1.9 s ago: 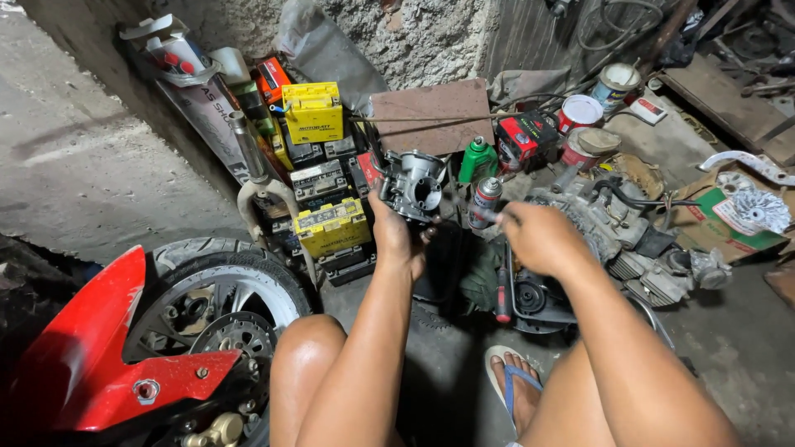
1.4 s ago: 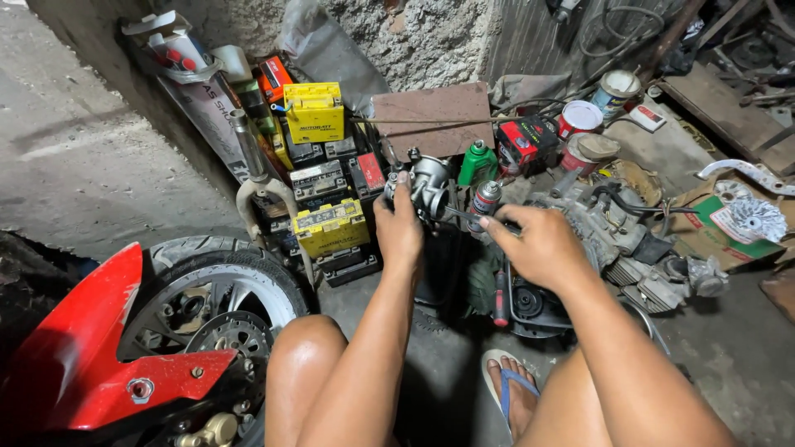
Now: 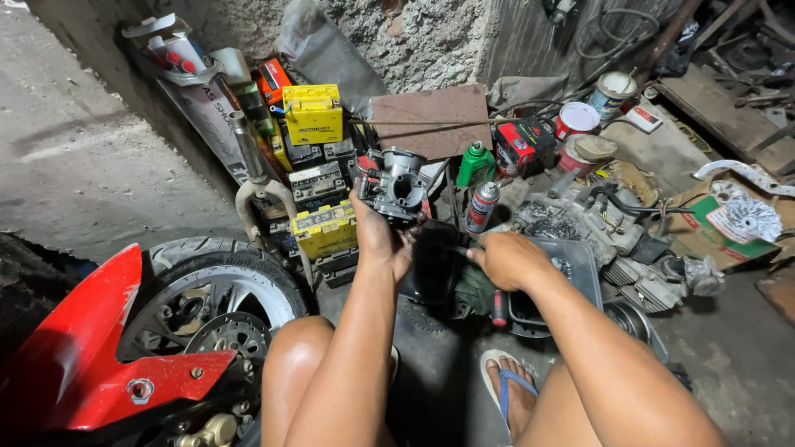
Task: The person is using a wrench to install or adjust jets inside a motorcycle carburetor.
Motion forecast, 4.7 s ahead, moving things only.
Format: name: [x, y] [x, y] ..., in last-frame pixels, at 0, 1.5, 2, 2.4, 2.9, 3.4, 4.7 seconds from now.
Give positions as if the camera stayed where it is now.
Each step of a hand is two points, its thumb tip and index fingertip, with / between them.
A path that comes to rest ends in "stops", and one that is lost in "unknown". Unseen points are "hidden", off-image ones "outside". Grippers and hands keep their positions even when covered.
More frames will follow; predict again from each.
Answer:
silver metal carburetor: [394, 186] [396, 189] [397, 189] [398, 189] [395, 187] [422, 185] [419, 190]
small dark cleaning brush: [465, 252] [469, 263] [473, 265] [472, 260] [486, 195] [480, 216] [478, 213]
left hand: [356, 166]/[403, 180] [374, 163]/[401, 183] [371, 162]/[400, 181] [369, 159]/[400, 178] [361, 163]/[398, 179] [397, 171]/[393, 188] [403, 173]/[389, 196]
right hand: [475, 253]/[483, 252] [483, 264]/[495, 265] [486, 260]/[499, 267] [485, 258]/[497, 257] [510, 216]/[513, 206] [497, 223]/[498, 214] [493, 228]/[497, 207]

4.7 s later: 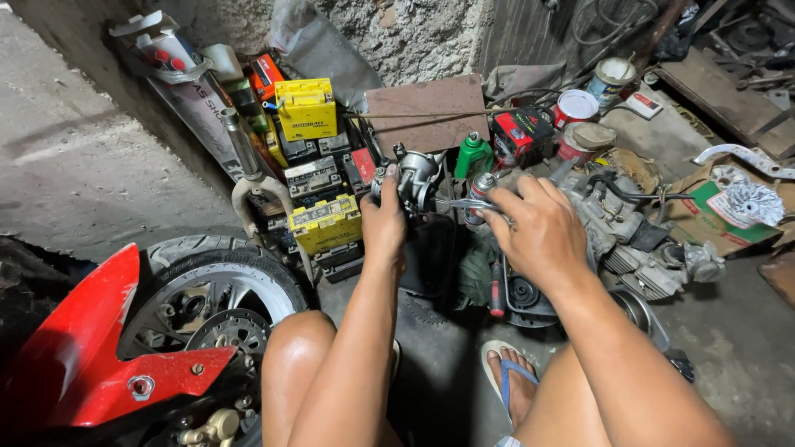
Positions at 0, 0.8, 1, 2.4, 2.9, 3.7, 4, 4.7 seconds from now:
silver metal carburetor: [414, 183] [416, 182] [401, 178] [378, 168] [399, 172] [415, 172] [419, 174] [424, 176]
small dark cleaning brush: [472, 204] [471, 205] [468, 203] [466, 181] [461, 192] [469, 203] [471, 202] [468, 210]
left hand: [396, 165]/[384, 190] [400, 170]/[382, 186] [390, 175]/[371, 188] [343, 166]/[386, 161] [367, 167]/[382, 174] [391, 170]/[376, 171] [406, 168]/[382, 165] [409, 174]/[389, 169]
right hand: [488, 219]/[491, 198] [481, 216]/[493, 205] [483, 216]/[489, 206] [486, 199]/[491, 195] [482, 207]/[480, 197] [483, 217]/[490, 208] [481, 211]/[487, 214] [475, 220]/[478, 213]

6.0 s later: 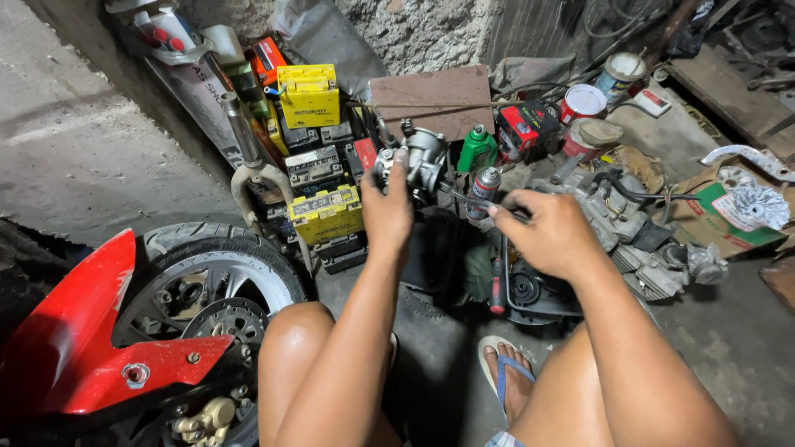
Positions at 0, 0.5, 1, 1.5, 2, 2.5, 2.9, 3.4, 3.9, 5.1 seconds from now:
silver metal carburetor: [419, 164] [417, 175] [387, 173] [406, 176] [407, 177] [404, 176] [404, 176] [403, 179] [396, 176] [390, 182]
small dark cleaning brush: [477, 202] [462, 177] [453, 182] [466, 245] [465, 239] [471, 235] [468, 236] [479, 169] [474, 180] [462, 174]
left hand: [399, 158]/[381, 167] [389, 162]/[391, 186] [354, 153]/[396, 175] [366, 155]/[414, 179] [369, 157]/[421, 179] [372, 170]/[424, 184] [367, 176]/[421, 188] [364, 180]/[424, 189] [356, 178]/[418, 187] [350, 172]/[411, 190]
right hand: [500, 213]/[501, 216] [487, 195]/[485, 195] [484, 199]/[487, 203] [478, 249]/[485, 249] [478, 243]/[488, 253] [483, 236]/[493, 253] [485, 240]/[490, 236] [498, 184]/[501, 196] [499, 193]/[508, 205] [486, 189]/[491, 192]

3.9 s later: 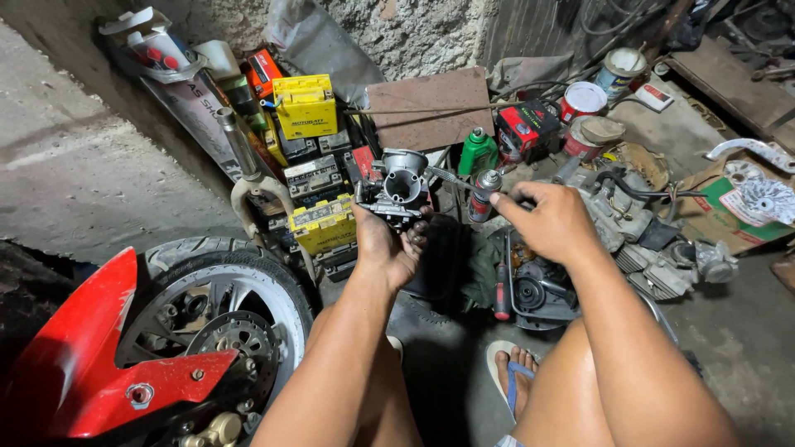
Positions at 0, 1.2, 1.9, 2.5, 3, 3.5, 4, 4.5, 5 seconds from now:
silver metal carburetor: [395, 187] [389, 195] [398, 189] [411, 192] [404, 190] [411, 195] stops
left hand: [355, 191]/[418, 198] [348, 186]/[410, 201] [362, 172]/[400, 192] [408, 178]/[396, 194] [396, 168]/[397, 190] [423, 191]/[389, 193] stops
right hand: [500, 203]/[510, 214] [487, 200]/[492, 202] [505, 197]/[510, 201] [495, 206]/[506, 210] [502, 205]/[513, 217] [495, 209]/[508, 215] [493, 200]/[512, 200] [490, 198]/[508, 207] [492, 195]/[505, 206]

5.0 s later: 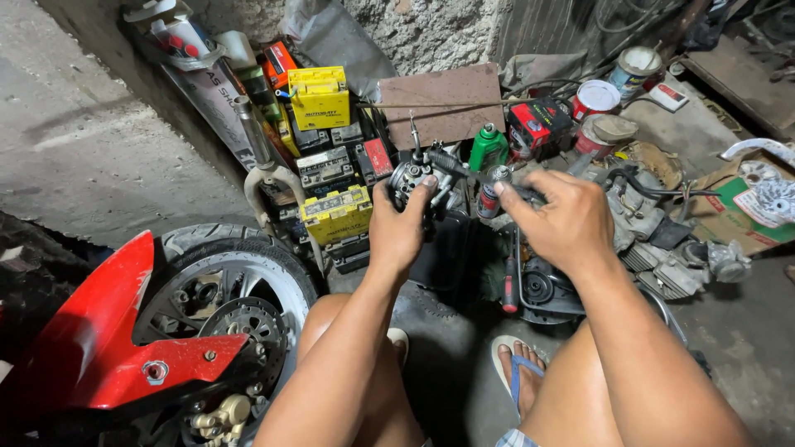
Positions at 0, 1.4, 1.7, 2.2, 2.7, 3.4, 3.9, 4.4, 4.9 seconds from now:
small dark cleaning brush: [478, 178] [475, 173] [474, 175] [478, 173] [479, 173] [471, 182] [472, 179] [477, 178] [489, 161]
left hand: [433, 177]/[401, 181] [429, 171]/[403, 181] [428, 171]/[400, 180] [433, 173]/[403, 181] [439, 175]/[408, 183] [449, 188]/[413, 179] [445, 182]/[416, 181] [413, 172]/[406, 181] [447, 185]/[397, 175]

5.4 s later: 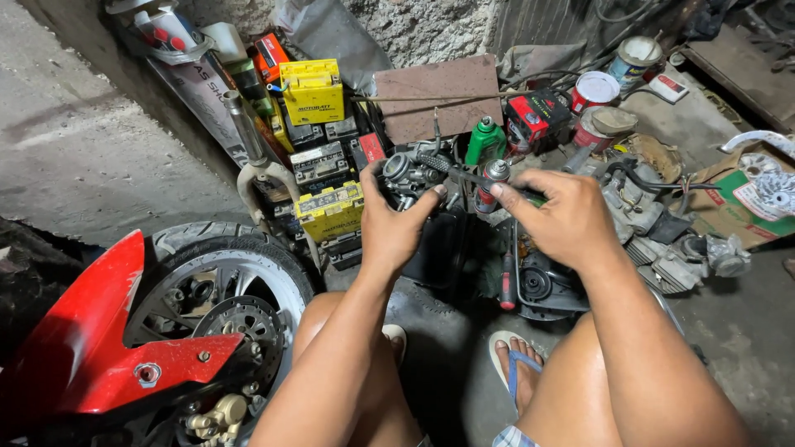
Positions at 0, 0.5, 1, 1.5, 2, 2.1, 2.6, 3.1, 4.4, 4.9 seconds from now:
silver metal carburetor: [415, 178] [416, 175] [417, 174] [429, 185] [427, 197] [429, 199] [431, 202] [429, 197] [441, 199] [445, 195]
left hand: [444, 189]/[387, 161] [444, 193]/[385, 160] [447, 199]/[391, 152] [446, 204]/[406, 170] [447, 206]/[403, 178] [450, 211]/[405, 180] [453, 220]/[406, 182] [452, 222]/[402, 173] [452, 232]/[426, 163] [449, 236]/[428, 166]
right hand: [502, 186]/[509, 197] [512, 187]/[523, 204] [511, 186]/[521, 199] [515, 184]/[529, 197] [507, 197]/[529, 199] [504, 194]/[521, 201] [505, 197]/[522, 206] [499, 193]/[518, 196] [516, 192]/[531, 202] [526, 195]/[545, 200]

